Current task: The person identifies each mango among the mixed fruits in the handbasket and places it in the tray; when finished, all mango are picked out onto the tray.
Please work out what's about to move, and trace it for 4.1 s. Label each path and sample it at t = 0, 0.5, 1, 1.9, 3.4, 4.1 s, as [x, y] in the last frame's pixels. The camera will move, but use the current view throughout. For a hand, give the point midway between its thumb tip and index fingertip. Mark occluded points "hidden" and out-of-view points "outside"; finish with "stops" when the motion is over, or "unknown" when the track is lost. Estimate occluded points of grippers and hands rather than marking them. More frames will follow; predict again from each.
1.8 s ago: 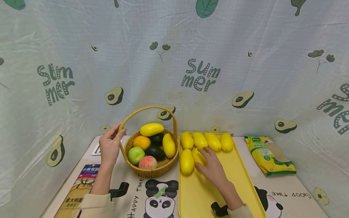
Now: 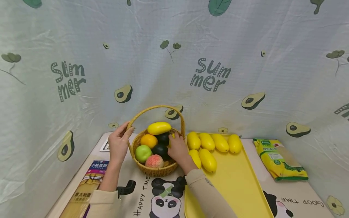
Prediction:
yellow mango: [173, 143] [172, 142] [172, 141] [171, 138] [220, 154] [225, 163]
right hand: [167, 142] [166, 142] [165, 144] [166, 138] [217, 151] [222, 156]

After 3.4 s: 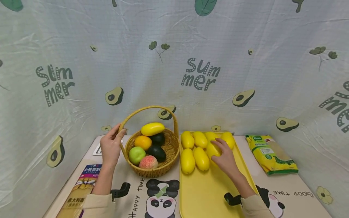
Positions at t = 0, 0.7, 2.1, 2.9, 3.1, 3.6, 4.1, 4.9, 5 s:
yellow mango: [213, 152] [218, 160] hidden [218, 161] stops
right hand: [210, 149] [215, 154] [194, 146] [163, 135] [160, 132] [154, 129] [150, 130] [153, 132] [154, 133]

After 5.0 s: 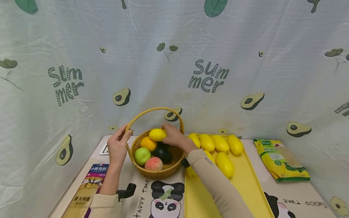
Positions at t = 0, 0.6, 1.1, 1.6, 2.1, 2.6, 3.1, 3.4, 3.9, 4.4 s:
yellow mango: [158, 135] [159, 139] [166, 143] [185, 142] [210, 140] [236, 150] [247, 168] [244, 165] [241, 166] [241, 165]
right hand: [160, 135] [162, 139] [166, 141] [184, 139] [209, 137] [235, 146] [243, 162] [239, 157] [236, 157] [235, 156]

